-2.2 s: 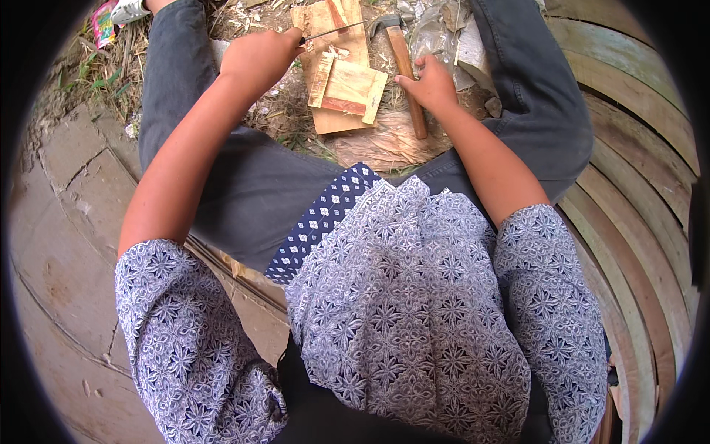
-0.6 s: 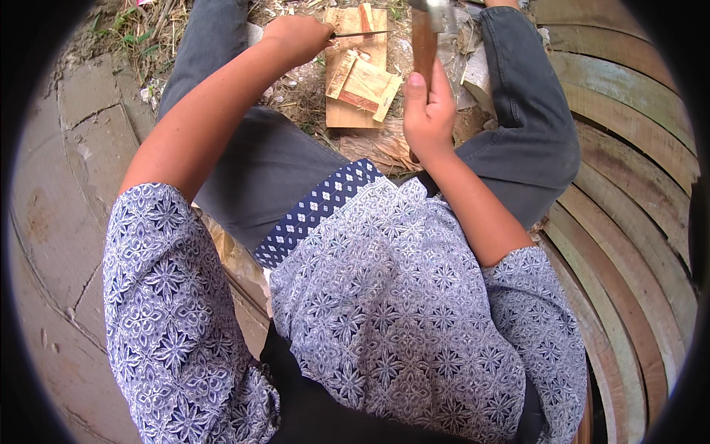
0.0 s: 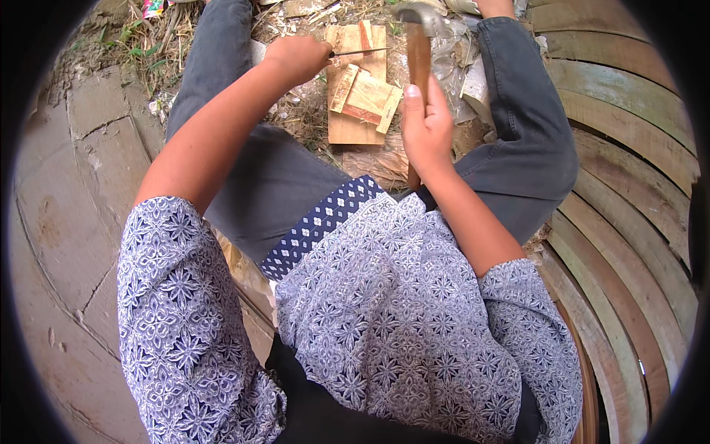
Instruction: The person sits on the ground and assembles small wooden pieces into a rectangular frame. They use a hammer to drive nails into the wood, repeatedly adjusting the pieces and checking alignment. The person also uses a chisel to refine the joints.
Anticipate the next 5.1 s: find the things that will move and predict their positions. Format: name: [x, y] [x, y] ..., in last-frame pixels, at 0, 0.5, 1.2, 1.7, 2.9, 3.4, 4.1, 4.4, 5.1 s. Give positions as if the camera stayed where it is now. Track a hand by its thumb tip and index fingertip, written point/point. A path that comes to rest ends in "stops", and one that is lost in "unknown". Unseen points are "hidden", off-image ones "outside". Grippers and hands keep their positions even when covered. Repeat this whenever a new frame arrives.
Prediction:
claw hammer with wooden handle: [419, 75] [409, 83] [402, 82] [408, 79] [415, 95] [422, 85] [434, 83] [461, 82] [418, 79]
small wooden frame assembly: [365, 98] [365, 98] [365, 98] [365, 98] [365, 98] [365, 98] [398, 83] [452, 124] [462, 130]
small wooden strip: [366, 37] [366, 37] [366, 37] [366, 37] [366, 37] [366, 37] [360, 4] [361, 36] [355, 43]
left hand: [329, 61]/[316, 54] [331, 60]/[318, 54] [331, 59]/[320, 54] [330, 58]/[317, 53] [330, 54]/[316, 49] [326, 55]/[315, 48] [321, 61]/[321, 50] [326, 73]/[316, 68] [315, 73]/[318, 70]
right hand: [404, 88]/[410, 65] [403, 91]/[408, 69] [401, 90]/[405, 71] [398, 94]/[405, 68] [403, 93]/[409, 81] [407, 88]/[407, 80] [410, 88]/[429, 80] [451, 94]/[464, 92] [404, 100]/[397, 88]

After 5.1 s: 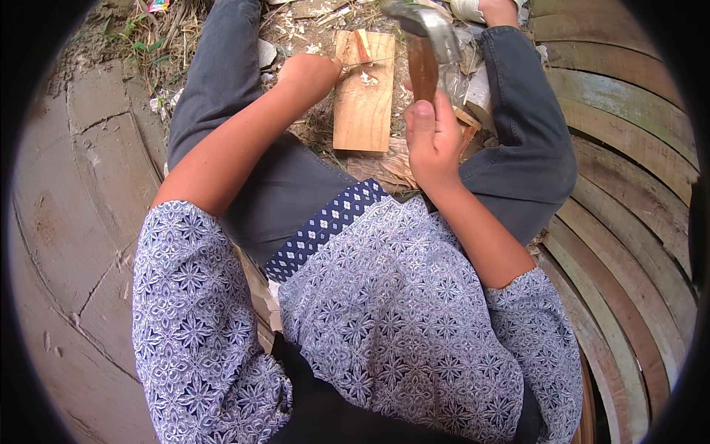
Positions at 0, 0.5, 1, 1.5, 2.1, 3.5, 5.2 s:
claw hammer with wooden handle: [424, 83] [430, 85] [396, 97] [401, 87] [422, 107] [433, 128] [433, 128]
curved knife with wooden handle: [344, 69] [345, 70] [344, 68] [341, 68] [353, 68] [457, 81] [398, 105]
left hand: [321, 75]/[323, 72] [325, 76]/[324, 76] [326, 73]/[324, 75] [324, 75]/[319, 77] [349, 75]/[337, 86] [441, 109]/[436, 92] [413, 120]/[400, 106]
right hand: [411, 104]/[403, 92] [416, 101]/[409, 88] [391, 99]/[394, 96] [391, 93]/[394, 94] [413, 104]/[419, 102] [463, 77]/[442, 65] [488, 25]/[432, 53]

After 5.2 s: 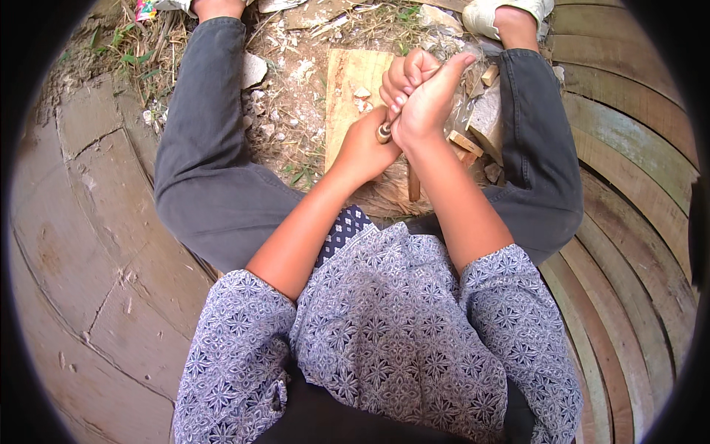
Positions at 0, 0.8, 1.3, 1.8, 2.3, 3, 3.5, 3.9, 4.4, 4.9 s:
claw hammer with wooden handle: [413, 172] [413, 172] [413, 172] [413, 172] [413, 172] [407, 131] [416, 119] [435, 126] [481, 99] [449, 119]
curved knife with wooden handle: [386, 129] [372, 69] [388, 48] [356, 70] [389, 88] [327, 65] [331, 77] [337, 61] [342, 80] [335, 100]
left hand: [401, 137]/[389, 122] [373, 119]/[337, 80] [336, 84]/[338, 75] [347, 76]/[345, 47] [384, 101]/[386, 86] [302, 51]/[287, 56] [352, 73]/[357, 65] [350, 74]/[346, 79] [339, 88]/[319, 97] [330, 108]/[307, 109]
right hand: [482, 54]/[422, 82] [452, 0]/[395, 38] [485, 26]/[452, 46] [394, 117]/[397, 120] [394, 101]/[395, 113] [400, 128]/[419, 117] [404, 119]/[418, 117] [426, 101]/[424, 112] [467, 87]/[457, 81] [442, 109]/[430, 104]

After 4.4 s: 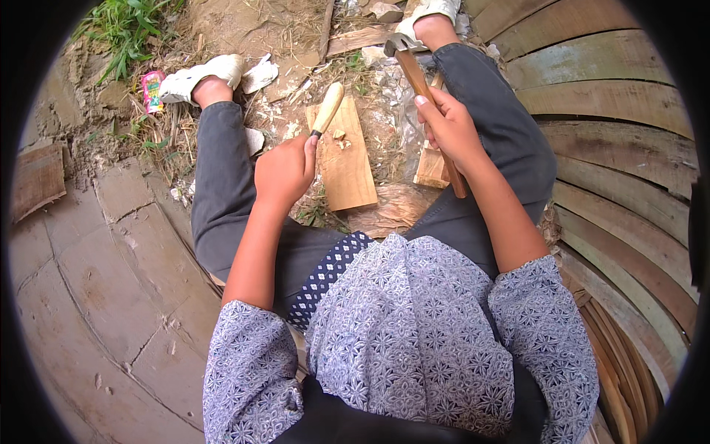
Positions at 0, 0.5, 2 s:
claw hammer with wooden handle: [427, 105] [409, 134] [408, 145]
curved knife with wooden handle: [316, 133] [316, 151] [297, 149]
left hand: [314, 140]/[304, 153] [313, 159]/[297, 165] [288, 168]/[290, 153]
right hand: [414, 101]/[409, 100] [403, 129]/[396, 129] [396, 136]/[395, 147]

